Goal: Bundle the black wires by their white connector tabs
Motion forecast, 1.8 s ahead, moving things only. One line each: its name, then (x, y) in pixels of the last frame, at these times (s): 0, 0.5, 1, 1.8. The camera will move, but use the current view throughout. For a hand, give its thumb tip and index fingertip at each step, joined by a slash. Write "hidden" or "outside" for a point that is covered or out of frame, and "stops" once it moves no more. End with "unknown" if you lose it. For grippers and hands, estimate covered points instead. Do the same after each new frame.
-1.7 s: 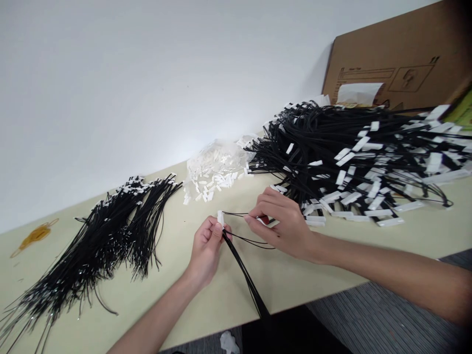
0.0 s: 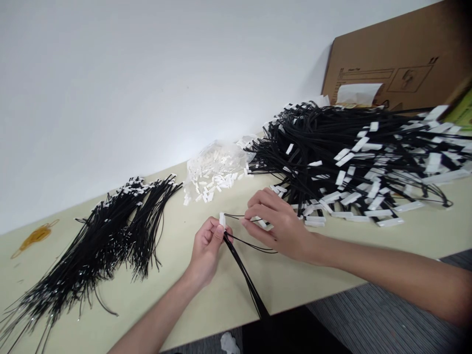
left hand: (225, 225)/(224, 234) (232, 230)/(234, 237) stops
right hand: (248, 219)/(249, 225) (243, 229)/(247, 237) (245, 227)/(247, 235) (245, 228)/(237, 228)

